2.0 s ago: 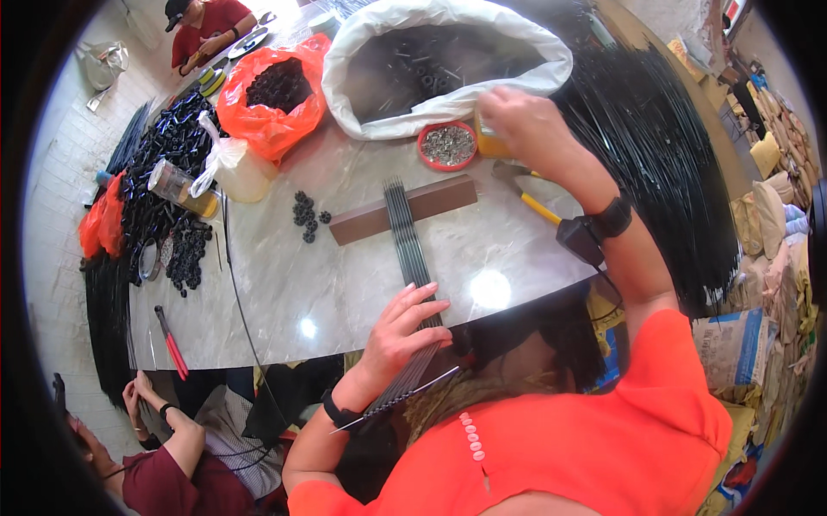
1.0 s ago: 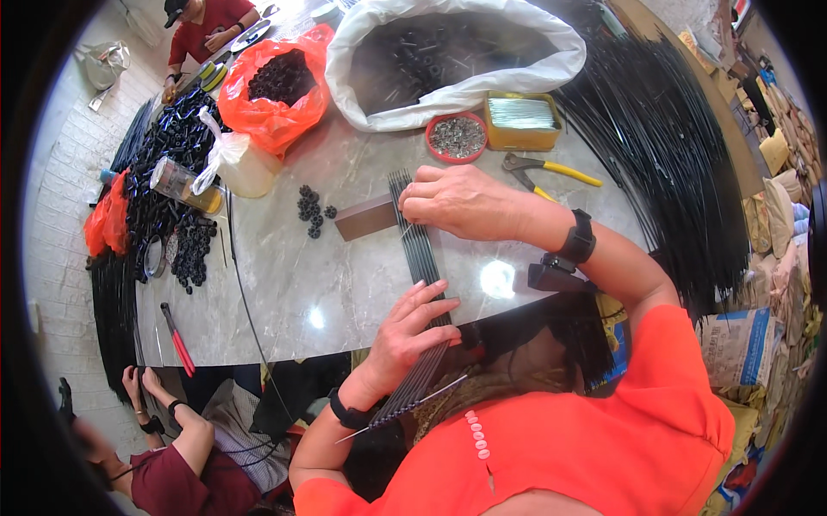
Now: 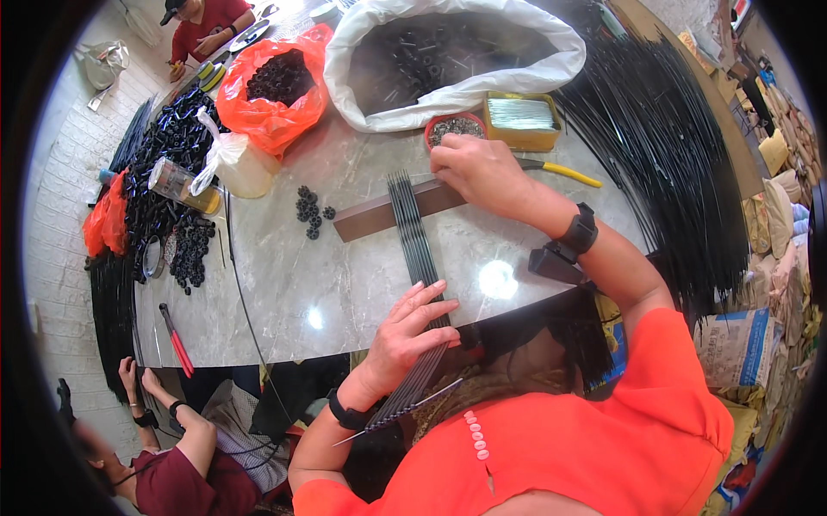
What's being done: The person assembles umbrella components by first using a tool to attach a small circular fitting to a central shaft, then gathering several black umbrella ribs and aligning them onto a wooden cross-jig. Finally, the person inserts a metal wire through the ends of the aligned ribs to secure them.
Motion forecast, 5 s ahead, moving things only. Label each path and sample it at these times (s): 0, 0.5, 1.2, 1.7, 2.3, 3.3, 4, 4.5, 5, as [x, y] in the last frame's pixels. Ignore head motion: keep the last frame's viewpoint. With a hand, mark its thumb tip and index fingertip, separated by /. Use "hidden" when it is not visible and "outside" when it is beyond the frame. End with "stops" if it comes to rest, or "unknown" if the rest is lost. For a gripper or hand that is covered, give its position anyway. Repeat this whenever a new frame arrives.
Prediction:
right hand: [444, 170]/[445, 168] [441, 172]/[442, 169] [442, 170]/[442, 167] [439, 172]/[437, 166] [436, 171]/[429, 167] [444, 151]/[444, 146] [530, 103]/[527, 97] [447, 153]/[449, 153] [445, 160]/[446, 159]

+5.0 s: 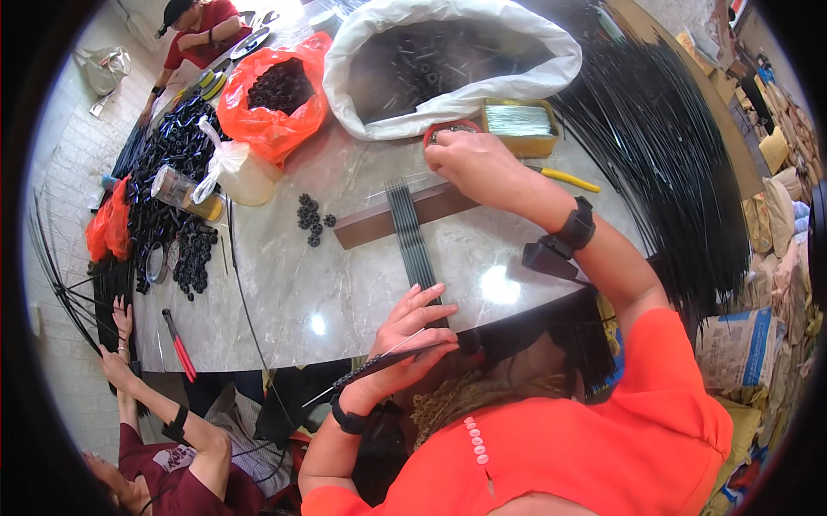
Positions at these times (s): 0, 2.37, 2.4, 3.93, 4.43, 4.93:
right hand: [444, 167]/[445, 166] [439, 165]/[433, 165] [439, 165]/[433, 165] [432, 166]/[429, 166] stops

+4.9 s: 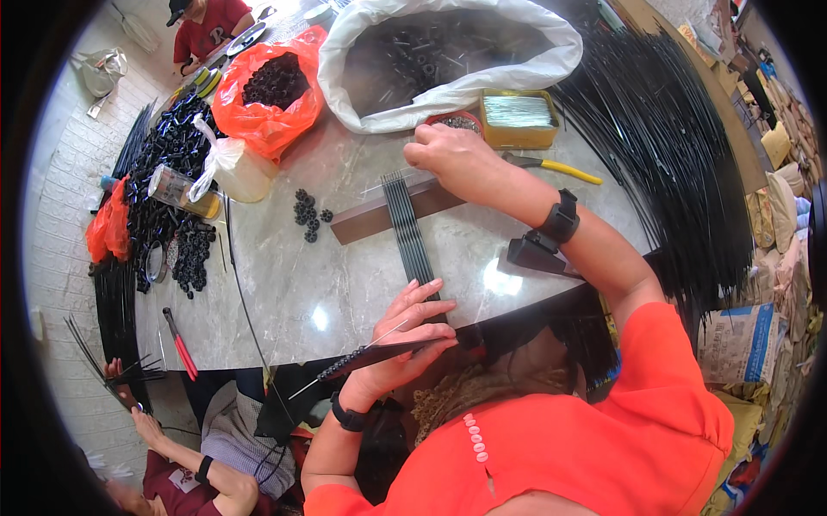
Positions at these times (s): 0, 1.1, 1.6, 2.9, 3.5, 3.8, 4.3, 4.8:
bundle of black umbrella ribs: hidden [416, 268] [417, 268] [361, 398] [534, 341] [628, 315] [623, 315] [451, 314]
right hand: [429, 160]/[423, 161] [424, 162]/[417, 161] [423, 161]/[410, 159] [523, 351]/[487, 343] [670, 333]/[672, 306] [688, 337]/[691, 324] [590, 375]/[586, 363] [468, 404]/[416, 408]

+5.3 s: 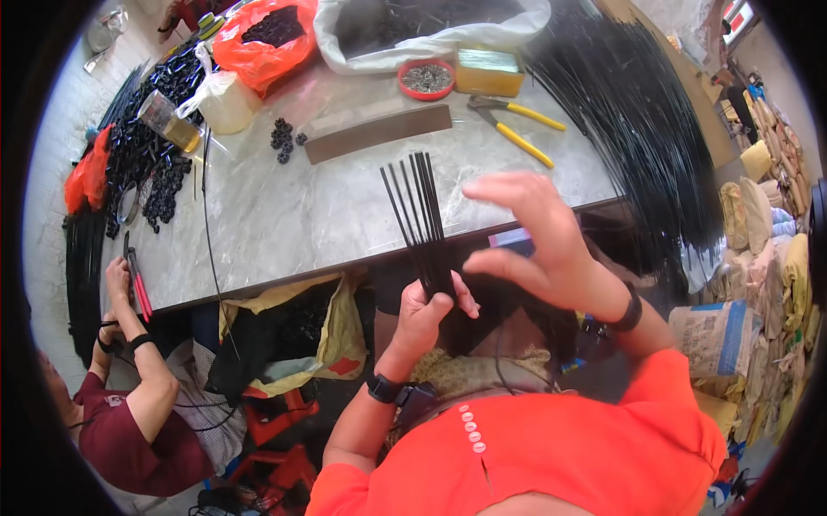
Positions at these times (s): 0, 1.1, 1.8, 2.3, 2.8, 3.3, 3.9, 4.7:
bundle of black umbrella ribs: [433, 264] [430, 314] [446, 325] [442, 322] [442, 323] [443, 328] [446, 333] [450, 337]
left hand: [443, 289]/[465, 290] [426, 301]/[432, 286] [367, 254]/[370, 245] [369, 249]/[375, 248] [370, 244]/[380, 244] [387, 261]/[385, 244] [393, 270]/[392, 252] [399, 270]/[396, 259]
right hand: [477, 261]/[469, 205] [413, 267]/[401, 280] [415, 285]/[393, 295] [413, 287]/[391, 297] [411, 289]/[389, 298] [415, 288]/[394, 298] [416, 297]/[391, 303] [417, 297]/[393, 309]

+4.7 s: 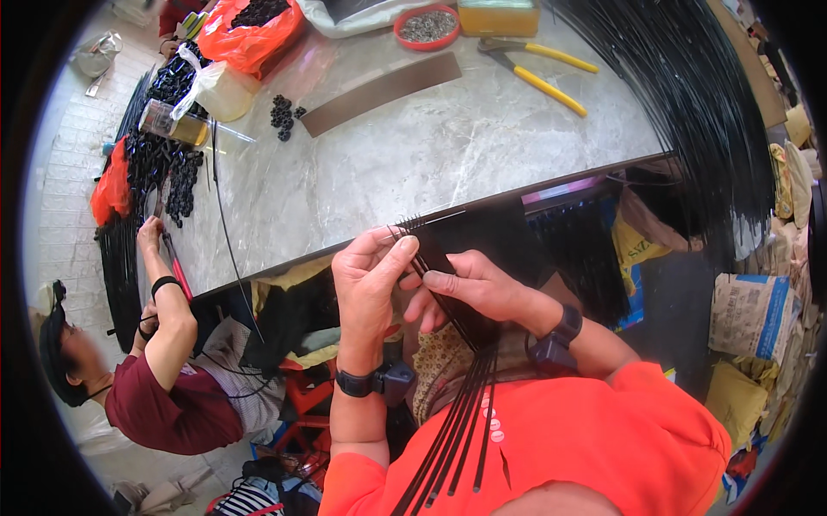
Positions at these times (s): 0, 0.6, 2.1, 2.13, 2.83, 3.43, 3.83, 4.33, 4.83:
bundle of black umbrella ribs: [468, 316] [474, 321] [394, 316] [403, 314] [468, 298] [473, 293] [482, 287] [482, 307] [474, 332]
thin metal wire: [429, 221] [432, 223] hidden hidden hidden hidden hidden [443, 209] [422, 231]
black plastic umbrella runner: hidden hidden hidden hidden hidden hidden [376, 13] [360, 109] [371, 237]
left hand: [409, 244]/[407, 231] [416, 247]/[412, 237] [464, 329]/[467, 315] [470, 333]/[472, 320] [459, 350]/[463, 335] [354, 21]/[356, 16] [374, 19]/[377, 10] [353, 100]/[358, 89] [368, 237]/[376, 219]
right hand: [430, 273]/[407, 285] [435, 265]/[419, 290] [415, 269]/[401, 275] [429, 264]/[413, 270] [441, 255]/[423, 266] [447, 256]/[425, 268] [454, 248]/[432, 259] [456, 254]/[433, 269] [447, 280]/[427, 294]

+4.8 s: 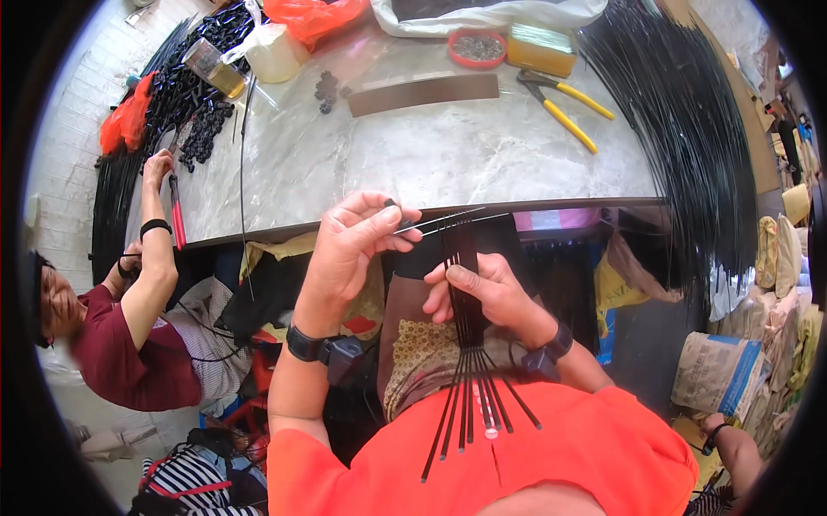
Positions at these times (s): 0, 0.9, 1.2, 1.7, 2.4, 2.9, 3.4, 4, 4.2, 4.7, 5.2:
black plastic umbrella runner: [394, 213] [403, 227] [403, 228] [402, 230] [405, 223] [407, 219] [413, 215] stops
left hand: [392, 211]/[401, 199] [408, 221]/[412, 221] [385, 214]/[405, 207] [398, 234]/[408, 211] [396, 222]/[411, 217] [399, 218]/[412, 216] [404, 210]/[419, 211] stops

